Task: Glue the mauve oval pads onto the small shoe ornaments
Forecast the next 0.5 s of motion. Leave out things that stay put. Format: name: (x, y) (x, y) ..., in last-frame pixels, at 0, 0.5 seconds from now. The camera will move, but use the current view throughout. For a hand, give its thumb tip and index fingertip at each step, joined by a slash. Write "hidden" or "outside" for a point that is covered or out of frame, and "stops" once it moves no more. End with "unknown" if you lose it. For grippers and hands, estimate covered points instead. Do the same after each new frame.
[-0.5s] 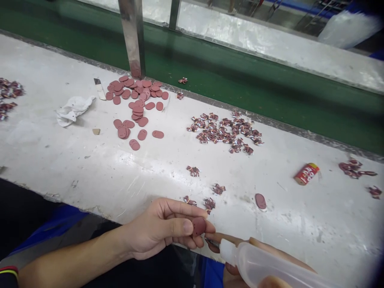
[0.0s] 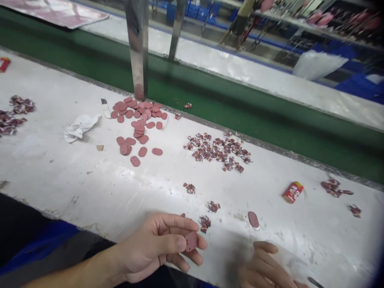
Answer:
mauve oval pad: (191, 241) (173, 222)
left hand: (189, 240)/(197, 229) (171, 233)/(179, 210)

